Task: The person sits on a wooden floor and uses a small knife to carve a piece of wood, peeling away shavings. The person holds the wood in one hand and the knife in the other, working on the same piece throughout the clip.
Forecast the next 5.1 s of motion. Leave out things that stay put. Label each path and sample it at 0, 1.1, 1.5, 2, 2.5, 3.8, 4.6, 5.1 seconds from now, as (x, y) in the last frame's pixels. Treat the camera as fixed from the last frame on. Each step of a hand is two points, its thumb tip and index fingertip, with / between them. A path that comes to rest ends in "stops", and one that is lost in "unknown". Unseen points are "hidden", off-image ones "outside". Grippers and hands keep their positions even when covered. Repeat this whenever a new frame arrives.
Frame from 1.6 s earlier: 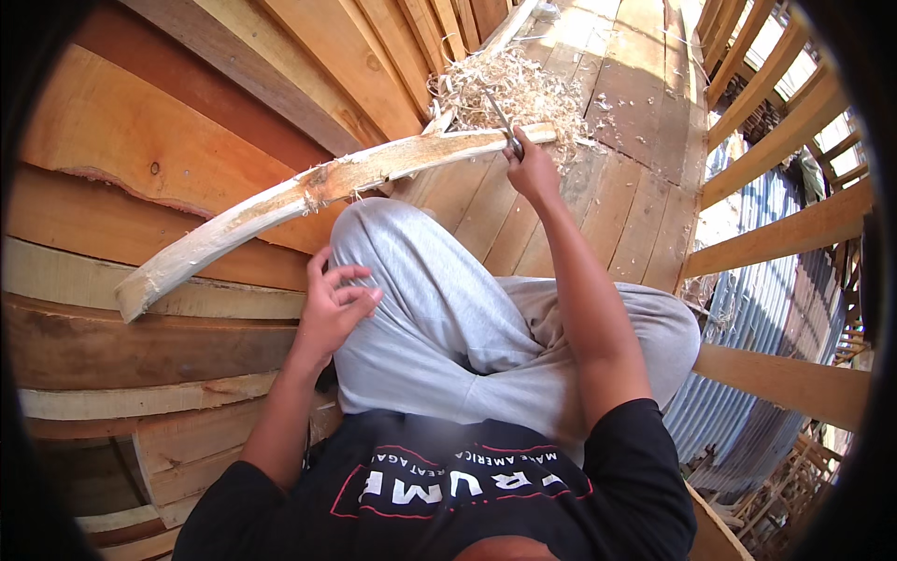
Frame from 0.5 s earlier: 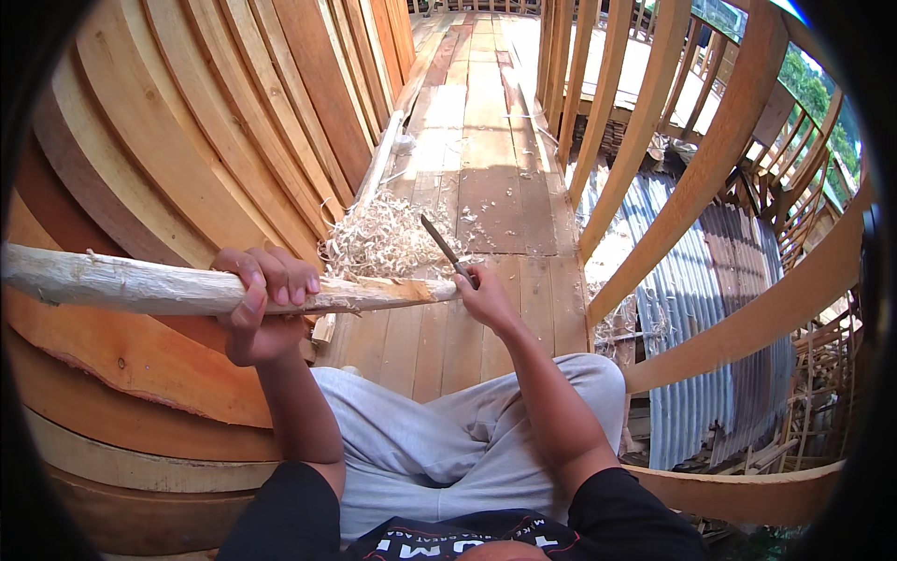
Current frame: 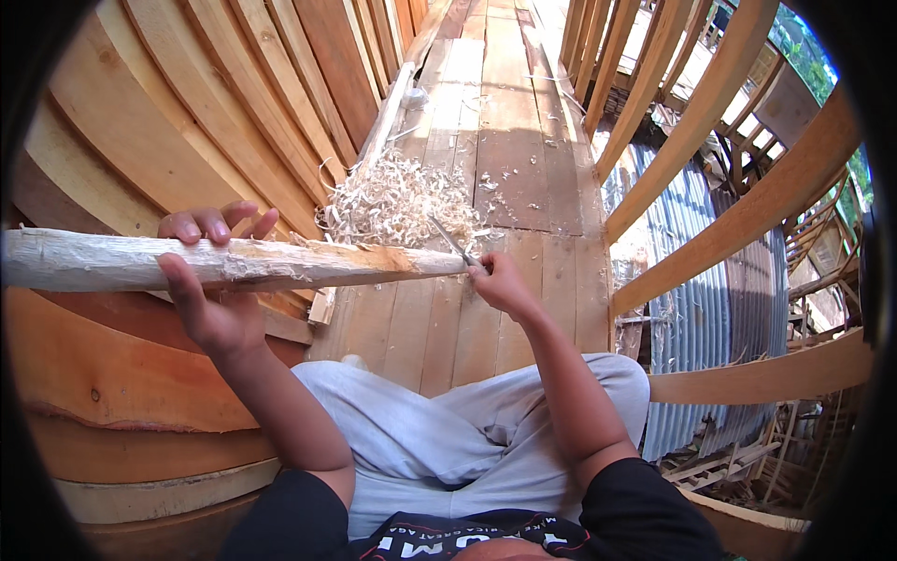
long curved piece of wood: (245, 264) (210, 308) (192, 303) (206, 330) (207, 340) (207, 335) (192, 330) (197, 313)
small knife: (460, 250) (449, 267) (423, 266) (463, 312) (490, 290) (385, 300) (441, 273) (401, 273)
left hand: (163, 252)/(195, 228) (129, 332)/(112, 260) (136, 305)/(138, 262) (139, 341)/(140, 281) (132, 360)/(126, 295) (119, 359)/(115, 297) (129, 341)/(128, 278) (123, 314)/(133, 258)
right hand: (469, 267)/(477, 268) (513, 274)/(512, 263) (504, 278)/(507, 271) (515, 278)/(511, 269) (528, 284)/(528, 272) (503, 294)/(497, 283) (516, 275)/(526, 276) (461, 265)/(476, 205)

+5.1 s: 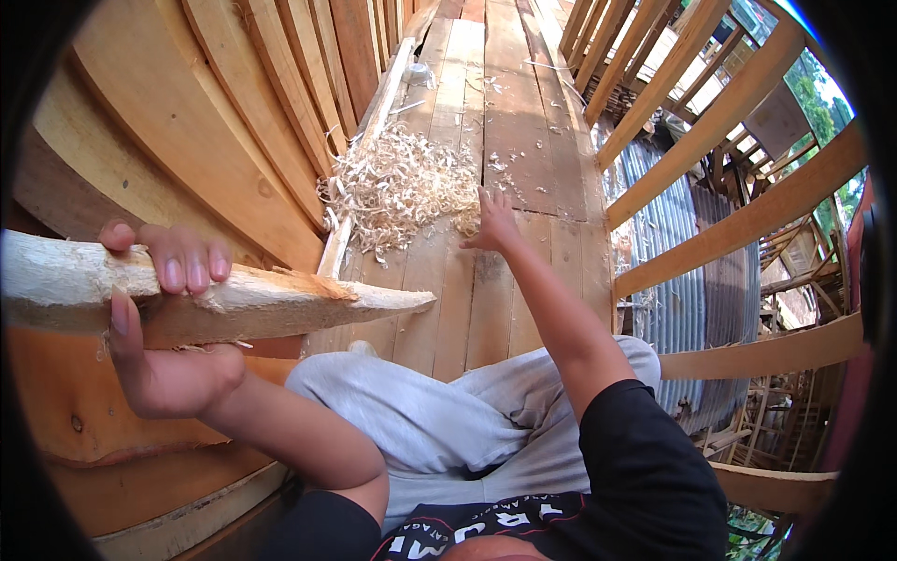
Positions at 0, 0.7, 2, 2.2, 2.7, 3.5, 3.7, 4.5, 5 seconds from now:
long curved piece of wood: (221, 304) (216, 288) (233, 278) (248, 275) (246, 273) (236, 283) (216, 290) (298, 234) (339, 217)
small knife: (528, 249) (473, 247) (473, 247) (473, 247) (473, 247) (518, 258) (500, 261) (540, 275) (448, 226)
left hand: (109, 313)/(122, 226) (108, 307)/(120, 223) (111, 309)/(120, 225) (120, 313)/(127, 225) (107, 303)/(116, 224) (106, 283)/(130, 195) (110, 282)/(132, 194) (252, 235)/(255, 157) (294, 186)/(274, 159)
right hand: (466, 246)/(483, 186) (470, 194)/(473, 183) (437, 162)/(452, 162) (489, 159)/(517, 160) (503, 145)/(488, 154) (519, 251)/(520, 247) (498, 248)/(502, 247) (482, 245)/(473, 256) (439, 245)/(441, 264)

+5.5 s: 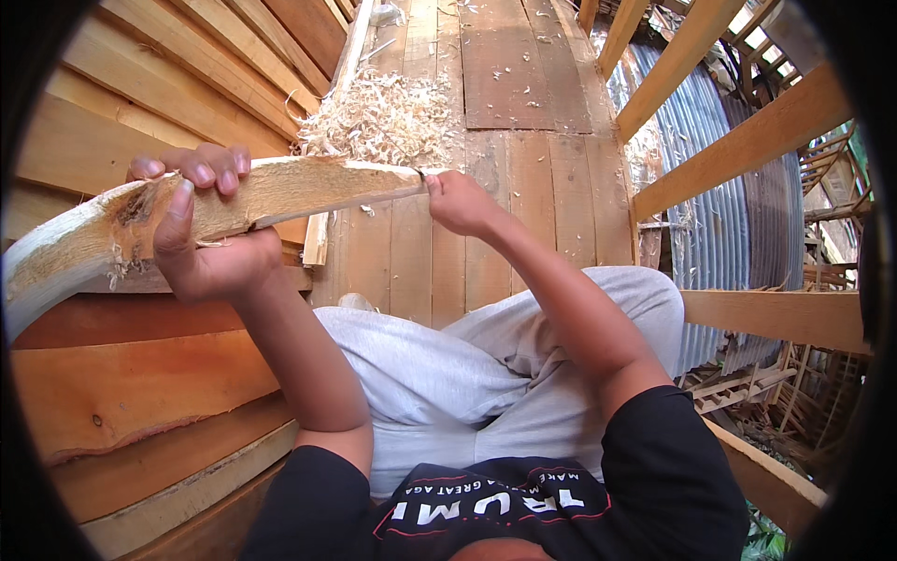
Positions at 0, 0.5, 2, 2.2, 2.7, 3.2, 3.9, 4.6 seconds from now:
long curved piece of wood: (235, 199) (236, 197) (217, 222) (231, 205) (222, 205) (224, 208) (219, 207) (221, 215)
small knife: (421, 174) (420, 171) (369, 183) (430, 171) (419, 172) (418, 175) (394, 165) (356, 167)
left hand: (182, 203)/(160, 169) (168, 207)/(152, 177) (161, 244)/(140, 200) (175, 222)/(155, 182) (166, 215)/(150, 179) (172, 225)/(154, 183) (167, 217)/(151, 184) (164, 231)/(143, 199)
right hand: (431, 182)/(440, 204) (433, 179)/(444, 202) (394, 190)/(406, 209) (447, 184)/(456, 199) (439, 184)/(445, 199) (439, 187)/(448, 200) (441, 185)/(450, 205) (389, 189)/(404, 211)

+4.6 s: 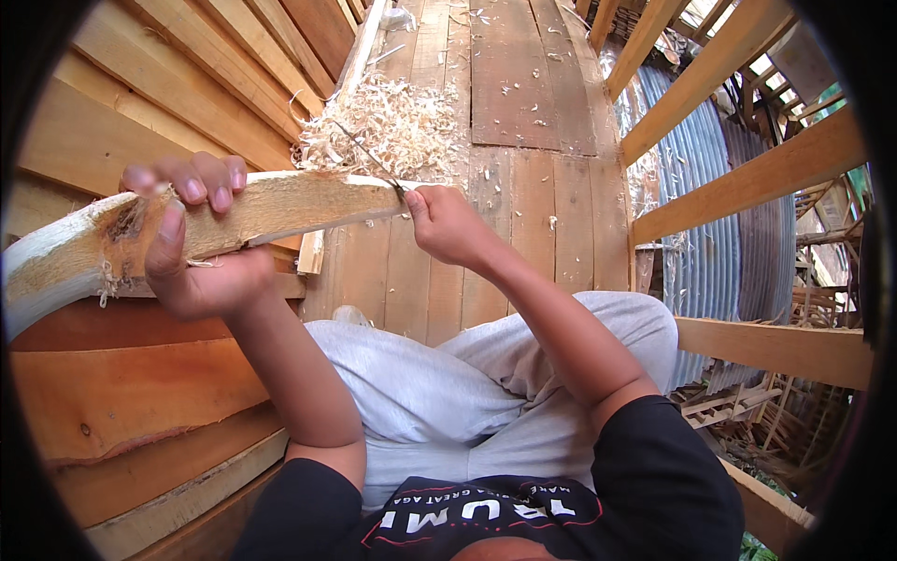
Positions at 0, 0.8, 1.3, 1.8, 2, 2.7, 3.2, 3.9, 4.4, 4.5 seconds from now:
long curved piece of wood: (238, 212) (245, 220) (217, 227) (208, 168) (213, 178) (258, 176) (268, 183) (256, 185) stops
small knife: (384, 171) (398, 193) (397, 168) (461, 185) (449, 188) (480, 196) (429, 183) (461, 186) (419, 168) (428, 182)
left hand: (172, 226)/(149, 185) (168, 263)/(147, 214) (191, 267)/(165, 195) (159, 196)/(199, 101) (175, 186)/(212, 123) (177, 143)/(213, 123) (173, 144)/(190, 148) (178, 146)/(197, 147) (174, 149)/(191, 151) (178, 148)/(198, 151)
right hand: (409, 195)/(421, 219) (415, 202)/(427, 224) (427, 194)/(440, 218) (464, 184)/(477, 206) (454, 194)/(466, 214) (479, 196)/(487, 217) (439, 190)/(450, 216) (466, 194)/(470, 212) (439, 186)/(447, 214) (439, 186)/(451, 214)

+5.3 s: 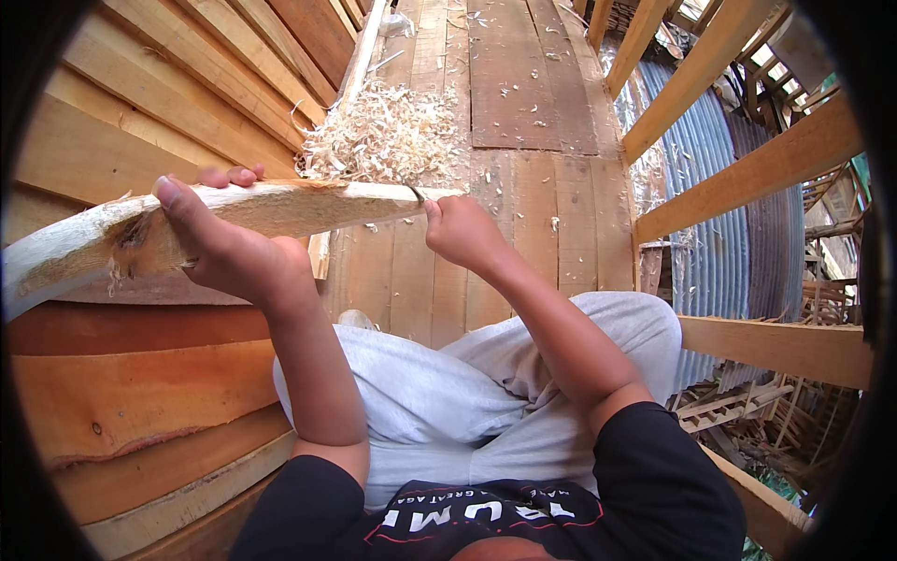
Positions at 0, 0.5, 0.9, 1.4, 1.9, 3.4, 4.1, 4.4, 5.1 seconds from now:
long curved piece of wood: (245, 210) (232, 218) (241, 220) (248, 210) (243, 213) (246, 209) (243, 208) (243, 208) (212, 255)
small knife: (418, 195) (392, 198) (409, 196) (449, 192) (411, 181) (419, 182) (465, 194) (472, 139) (454, 155)
left hand: (167, 182)/(185, 177) (155, 193)/(177, 186) (165, 195)/(187, 186) (163, 182)/(183, 181) (161, 183)/(175, 187) (163, 181)/(183, 177) (161, 180)/(181, 176) (162, 180)/(180, 176) (87, 266)/(111, 227)
right hand: (431, 205)/(440, 225) (419, 205)/(432, 225) (421, 203)/(432, 228) (459, 205)/(469, 220) (434, 203)/(444, 224) (431, 191)/(454, 218) (460, 180)/(472, 204) (478, 154)/(484, 188) (471, 171)/(488, 187)

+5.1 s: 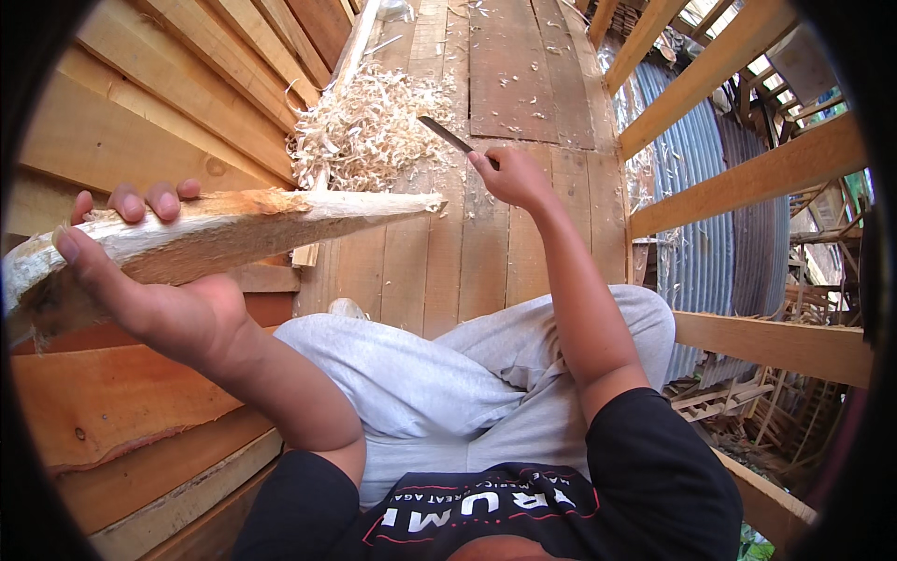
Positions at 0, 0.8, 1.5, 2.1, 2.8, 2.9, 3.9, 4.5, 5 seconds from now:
long curved piece of wood: (210, 233) (197, 249) (196, 260) (196, 267) (172, 298) (173, 297) (165, 296) (151, 306) (147, 313)
small knife: (457, 142) (476, 215) (504, 226) (568, 212) (590, 228) (592, 228) (535, 143) (488, 230) (516, 200)
right hand: (474, 159)/(489, 176) (513, 223)/(501, 209) (535, 197)/(523, 195) (609, 220)/(606, 208) (619, 255)/(624, 251) (619, 253)/(624, 250) (505, 160)/(508, 154) (484, 212)/(492, 216) (543, 211)/(543, 204)

